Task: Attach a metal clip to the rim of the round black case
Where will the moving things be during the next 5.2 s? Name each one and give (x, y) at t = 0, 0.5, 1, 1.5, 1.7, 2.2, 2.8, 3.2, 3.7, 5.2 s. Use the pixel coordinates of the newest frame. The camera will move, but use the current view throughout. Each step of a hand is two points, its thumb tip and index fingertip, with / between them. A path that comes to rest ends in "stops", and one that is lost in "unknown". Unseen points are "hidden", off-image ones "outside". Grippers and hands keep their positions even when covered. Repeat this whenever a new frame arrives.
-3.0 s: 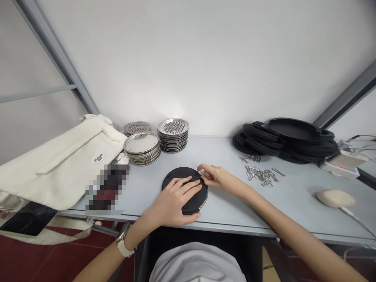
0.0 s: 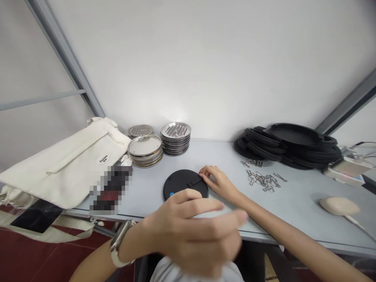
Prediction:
left hand: (211, 225)/(224, 217) (195, 217)/(205, 193) (195, 216)/(205, 192) (194, 217)/(205, 194) (195, 217)/(205, 194) (192, 222)/(205, 197) stops
right hand: (202, 174)/(201, 177) (202, 174)/(201, 176) (201, 175)/(200, 175) (201, 176)/(201, 176) (201, 176)/(200, 176) (206, 187)/(201, 178) stops

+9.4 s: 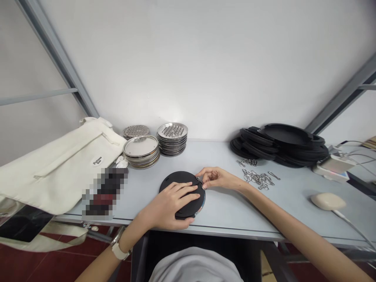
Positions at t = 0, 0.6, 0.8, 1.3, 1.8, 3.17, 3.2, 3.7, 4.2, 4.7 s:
right hand: (205, 187)/(197, 178) (204, 188)/(197, 178) (205, 187)/(197, 178) (205, 186)/(195, 178) (205, 186)/(195, 178) (206, 186)/(197, 179) (206, 186)/(197, 179) (203, 180)/(196, 178) (202, 183)/(197, 178) (207, 190)/(198, 180)

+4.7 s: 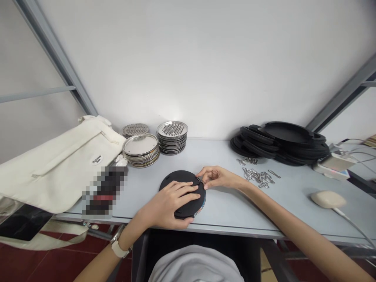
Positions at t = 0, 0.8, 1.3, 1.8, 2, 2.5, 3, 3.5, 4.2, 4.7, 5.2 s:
right hand: (207, 188)/(198, 178) (206, 189)/(196, 178) (206, 189)/(197, 179) (206, 189)/(198, 179) (206, 188)/(198, 180) (205, 188)/(197, 179) (204, 179)/(195, 179) (202, 179)/(203, 180) (201, 182)/(210, 184) (201, 181)/(206, 184) (198, 178)/(210, 183)

